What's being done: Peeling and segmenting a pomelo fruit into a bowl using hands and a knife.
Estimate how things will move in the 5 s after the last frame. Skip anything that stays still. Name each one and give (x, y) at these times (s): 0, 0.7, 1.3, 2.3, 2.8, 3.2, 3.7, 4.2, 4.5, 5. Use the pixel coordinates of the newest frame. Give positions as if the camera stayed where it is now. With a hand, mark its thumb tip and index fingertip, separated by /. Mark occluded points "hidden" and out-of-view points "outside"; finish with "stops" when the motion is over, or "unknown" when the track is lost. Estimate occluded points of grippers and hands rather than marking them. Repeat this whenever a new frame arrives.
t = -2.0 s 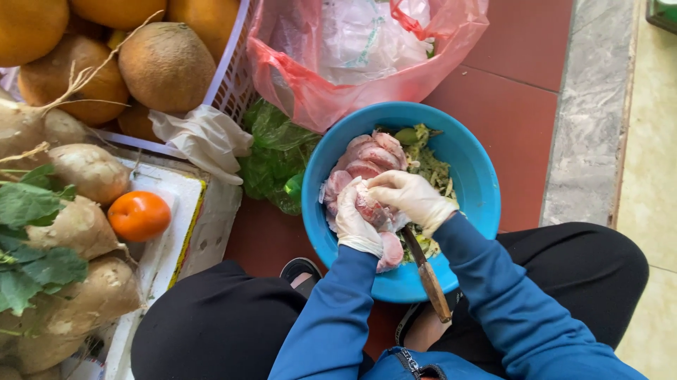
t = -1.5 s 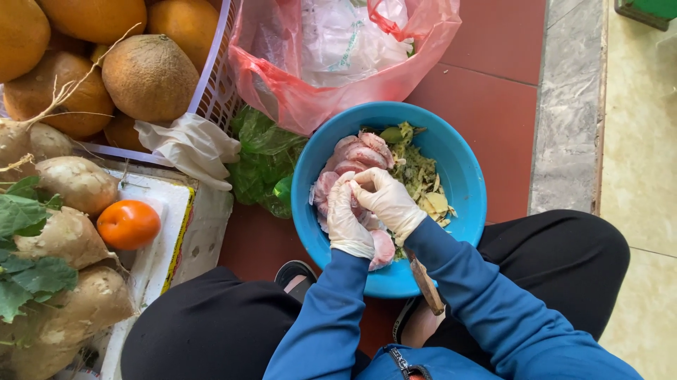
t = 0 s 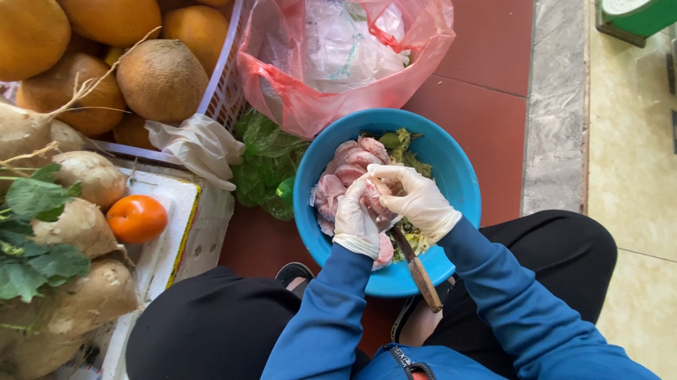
pink pomelo segment: (374, 196) (387, 200) (396, 211) (362, 149) stops
pink pomelo segment: hidden hidden hidden hidden (362, 209) (357, 214) (354, 220) (369, 231) (368, 224) (378, 215)
left hand: (365, 176)/(366, 174) (393, 208)/(381, 181) (381, 209)/(378, 184) (360, 166)/(341, 159) (336, 162)/(327, 153) (350, 201)/(342, 207) (348, 219)/(345, 215) (375, 217)/(376, 204) (355, 204)/(350, 202) (376, 187)/(371, 188)
right hand: (373, 200)/(369, 166) (387, 195)/(380, 152) (413, 200)/(394, 170) (362, 156)/(356, 128) (385, 197)/(385, 193) (355, 222)/(360, 207) (349, 227)/(351, 214) (374, 214)/(372, 205) (378, 221)/(377, 200) (379, 205)/(381, 197)

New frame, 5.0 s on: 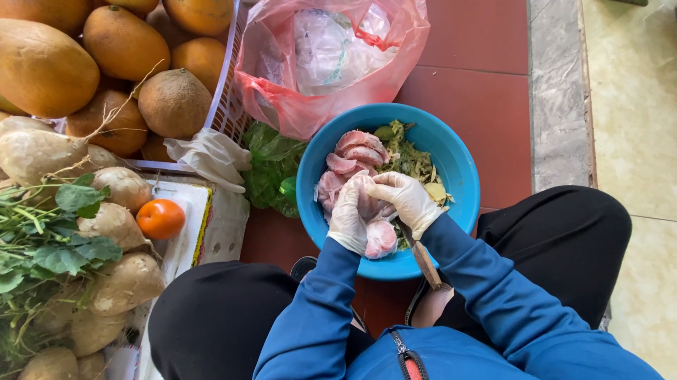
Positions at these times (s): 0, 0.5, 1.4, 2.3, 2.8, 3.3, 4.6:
pink pomelo segment: (366, 197) (367, 193) (356, 188) (361, 188) (360, 190) (364, 196) (386, 210)
left hand: (360, 172)/(358, 174) (361, 174)/(357, 166) (344, 180)/(355, 168) (354, 179)/(353, 178) (356, 178)/(352, 176) (367, 189)/(363, 192) (383, 203)/(371, 193)
right hand: (368, 189)/(372, 183) (365, 184)/(365, 181) (358, 204)/(355, 152) (361, 199)/(361, 162) (361, 203)/(352, 152) (368, 206)/(360, 158) (386, 203)/(388, 199)

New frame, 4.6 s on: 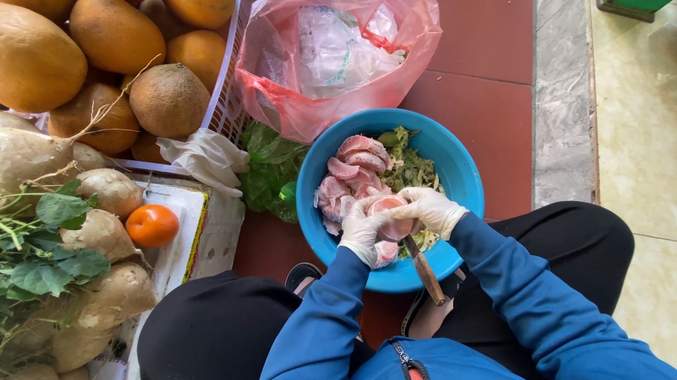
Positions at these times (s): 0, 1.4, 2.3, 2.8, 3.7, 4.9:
pink pomelo segment: (391, 216) (338, 161) stops
peeled pomelo chunk: (384, 252) (384, 252) (373, 247) (363, 241) (398, 235) (430, 274)
left hand: (388, 209)/(375, 197) (307, 168)/(306, 160) (292, 174)/(291, 164) (304, 181)/(304, 172) (362, 191)/(356, 182) (351, 203)/(336, 191)
right hand: (391, 209)/(393, 204) (354, 210)/(346, 189) (383, 248)/(365, 230) (364, 249)/(352, 244) (396, 214)/(387, 200) (423, 276)/(418, 220)

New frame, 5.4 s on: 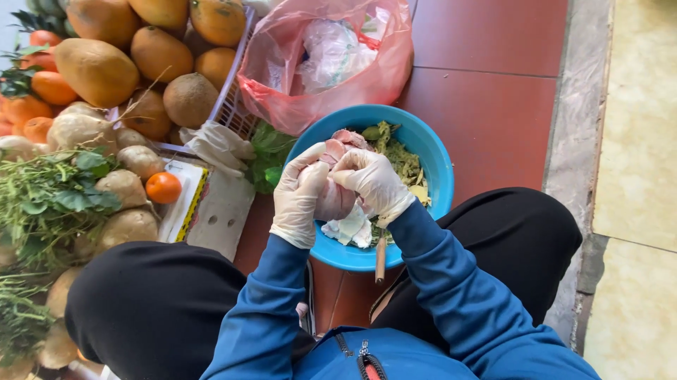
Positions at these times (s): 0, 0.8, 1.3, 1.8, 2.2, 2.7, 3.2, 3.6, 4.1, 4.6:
peeled pomelo chunk: (333, 196) (312, 165) (314, 170) (347, 187) (348, 188) (282, 170) (303, 164) (311, 168) stops
left hand: (324, 164)/(315, 151) (311, 134)/(312, 143) (318, 145)/(327, 145) (336, 158)/(346, 158) (337, 160)/(335, 157) (260, 165)/(275, 153) (286, 152)/(293, 156) (300, 149)/(300, 153) (298, 146)/(295, 150) (303, 148)/(315, 150)
right hand: (341, 176)/(333, 170) (321, 168)/(311, 116) (329, 175)/(320, 119) (356, 168)/(359, 167) (359, 168)/(360, 170) (355, 149)/(364, 148) (342, 139)/(342, 128) (312, 157)/(314, 152) (310, 176)/(308, 153) (314, 186)/(294, 131)

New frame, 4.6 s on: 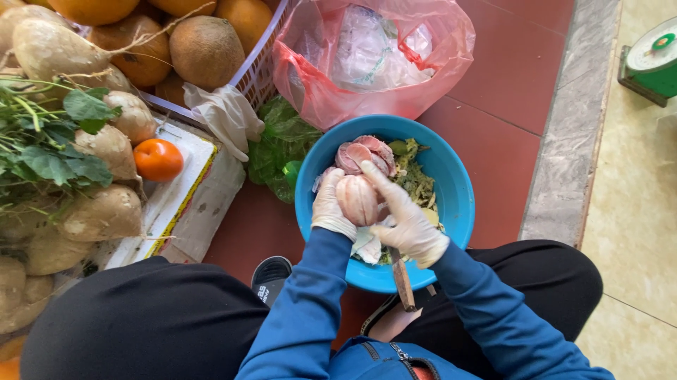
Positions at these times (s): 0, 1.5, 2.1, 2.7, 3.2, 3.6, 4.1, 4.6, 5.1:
peeled pomelo chunk: (358, 199) (365, 196) (366, 201) (362, 210) (334, 175) (355, 185) (356, 186) (356, 187) (370, 191)
left hand: (333, 162)/(340, 165) (351, 164)/(346, 167) (350, 163)/(353, 172) (363, 184)/(350, 186) (308, 151)/(322, 156) (347, 162)/(337, 165) (349, 159)/(337, 156) (339, 158)/(336, 164) (365, 162)/(356, 161)
right hand: (365, 224)/(367, 156) (370, 205)/(362, 166) (385, 206)/(378, 161) (374, 193)/(374, 190) (364, 187)/(368, 170) (367, 163)/(364, 154) (353, 174)/(354, 162) (361, 207)/(358, 150) (374, 192)/(370, 159)

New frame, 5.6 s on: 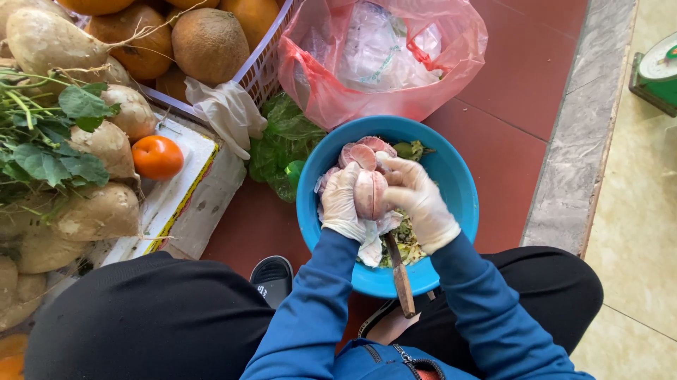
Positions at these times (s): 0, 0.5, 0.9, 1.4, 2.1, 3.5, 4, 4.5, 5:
peeled pomelo chunk: (370, 194) (370, 198) (370, 201) (371, 205) (328, 182) (358, 188) (357, 190) (369, 191) (363, 188)
left hand: (357, 164)/(355, 168) (355, 166)/(349, 173) (360, 167)/(355, 173) (367, 171)/(359, 175) (299, 151)/(330, 157) (343, 163)/(340, 164) (341, 162)/(338, 166) (357, 166)/(351, 171) (352, 165)/(352, 170)
right hand: (381, 191)/(383, 160) (370, 208)/(375, 147) (377, 211)/(382, 148) (373, 200)/(376, 177) (383, 192)/(390, 193) (355, 191)/(355, 170) (356, 218)/(363, 155) (368, 188)/(371, 165) (356, 197)/(364, 160)

